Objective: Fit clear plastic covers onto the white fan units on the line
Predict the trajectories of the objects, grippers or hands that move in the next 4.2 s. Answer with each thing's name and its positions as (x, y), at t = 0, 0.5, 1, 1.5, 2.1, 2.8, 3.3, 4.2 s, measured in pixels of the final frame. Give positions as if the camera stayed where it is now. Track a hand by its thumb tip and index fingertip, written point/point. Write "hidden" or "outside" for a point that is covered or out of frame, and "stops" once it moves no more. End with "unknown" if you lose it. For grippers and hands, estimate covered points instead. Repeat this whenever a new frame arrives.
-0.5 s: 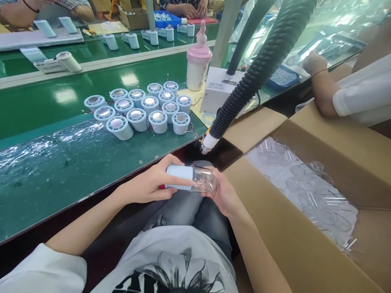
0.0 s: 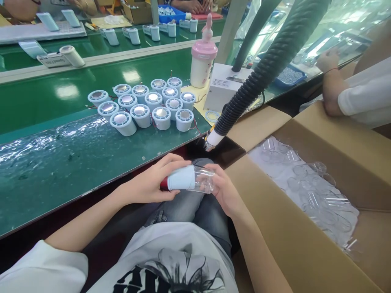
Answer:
pale blue-white fan unit: (181, 178) (189, 187) (184, 191) (182, 187) (181, 189) (183, 192) (182, 200) (181, 203)
clear plastic cover: (200, 179) (197, 188) (193, 192) (192, 188) (190, 191) (188, 194) (188, 201) (186, 203)
left hand: (176, 189)/(193, 163) (182, 211)/(194, 166) (177, 209)/(194, 175) (176, 197)/(187, 179) (181, 206)/(191, 174) (181, 205)/(189, 175) (177, 221)/(193, 184) (175, 222)/(192, 185)
right hand: (209, 174)/(203, 170) (199, 203)/(198, 181) (198, 206)/(198, 187) (203, 195)/(194, 185) (198, 191)/(198, 195) (195, 209)/(196, 190) (195, 217)/(197, 190) (199, 191)/(196, 193)

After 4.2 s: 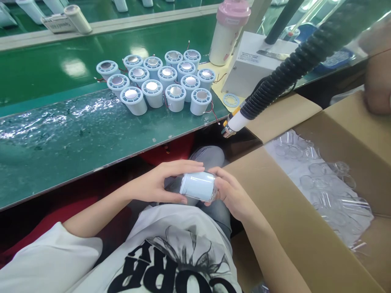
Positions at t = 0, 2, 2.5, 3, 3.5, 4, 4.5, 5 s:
pale blue-white fan unit: (197, 186) hidden hidden (137, 19) stops
clear plastic cover: (202, 187) hidden hidden (139, 24) stops
pale blue-white fan unit: (175, 98) (175, 98) (175, 98) (172, 99) (172, 165) (175, 179) (186, 177) (190, 174)
clear plastic cover: hidden hidden hidden (301, 161) (203, 169) (197, 173) (196, 179) (195, 176)
right hand: (213, 176)/(207, 179) (292, 159)/(285, 153) unknown

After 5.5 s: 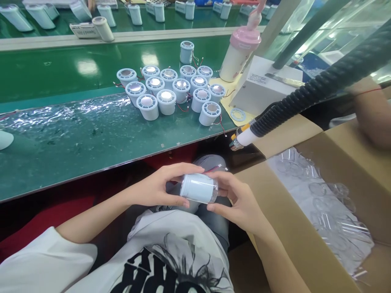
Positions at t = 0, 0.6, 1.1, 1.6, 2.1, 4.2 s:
pale blue-white fan unit: (197, 188) (196, 190) (197, 191) (199, 189) (198, 188) (172, 33)
clear plastic cover: (203, 190) (201, 192) (203, 193) (205, 191) (204, 189) (172, 37)
pale blue-white fan unit: (166, 102) (166, 102) (166, 102) (166, 102) (166, 102) (181, 152)
left hand: (189, 207)/(204, 170) (186, 209)/(202, 172) (186, 209)/(203, 175) (188, 208)/(204, 175) (190, 206)/(202, 169) (190, 130)/(191, 148)
right hand: (207, 205)/(207, 177) (209, 194)/(207, 180) (212, 180)/(206, 186) (212, 172)/(193, 198) (204, 205)/(203, 177) (266, 205)/(247, 187)

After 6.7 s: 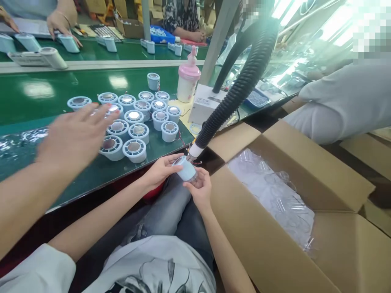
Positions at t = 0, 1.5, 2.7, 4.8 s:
pale blue-white fan unit: (185, 168) (165, 214) (164, 212) (113, 86)
clear plastic cover: (191, 174) (171, 214) (170, 213) (113, 88)
left hand: (180, 164)/(185, 154) (159, 236)/(175, 192) (161, 231)/(172, 194) (149, 161)/(131, 152)
right hand: (182, 182)/(195, 170) (181, 218)/(181, 198) (193, 199)/(170, 207) (280, 188)/(256, 178)

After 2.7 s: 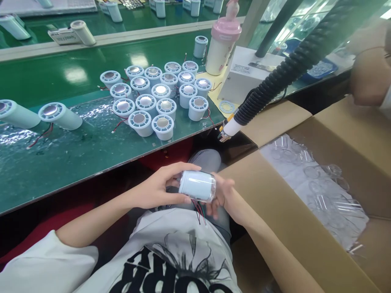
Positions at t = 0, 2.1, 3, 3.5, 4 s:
pale blue-white fan unit: (196, 186) (182, 45) stops
clear plastic cover: (202, 187) (182, 48) stops
pale blue-white fan unit: (162, 126) (164, 128) (184, 180) (192, 181) (193, 183)
clear plastic cover: hidden (308, 180) (203, 180) (202, 183) (199, 184)
left hand: (190, 203)/(201, 171) (176, 136)/(158, 126) (193, 188)/(194, 173) (194, 199)/(202, 168) (191, 197)/(200, 166)
right hand: (226, 177)/(196, 183) (336, 179)/(299, 164) (200, 186)/(197, 183) (212, 173)/(215, 190) (203, 199)/(202, 180)

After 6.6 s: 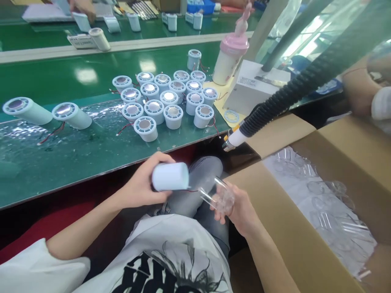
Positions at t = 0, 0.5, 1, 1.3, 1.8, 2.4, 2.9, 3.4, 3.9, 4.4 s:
pale blue-white fan unit: (170, 177) (17, 164) (25, 161) stops
clear plastic cover: (218, 196) (234, 185) (218, 194) (199, 179) (197, 189) (199, 189) (200, 196) stops
pale blue-white fan unit: (145, 128) (145, 128) (144, 133) (170, 187) (187, 186) (193, 188) (193, 195) stops
left hand: (169, 188)/(172, 162) (36, 154)/(19, 165) (152, 137)/(143, 132) (173, 170)/(180, 177) (194, 201)/(196, 174) (192, 202)/(198, 172) (186, 217)/(200, 177) stops
right hand: (232, 183)/(220, 193) (247, 186)/(235, 192) (223, 196)/(210, 189) (197, 191)/(187, 173) (200, 187)/(201, 196) (201, 205)/(199, 185) (202, 212)/(204, 187) (206, 207)/(206, 185) (208, 188)/(205, 185) (208, 178)/(199, 192)

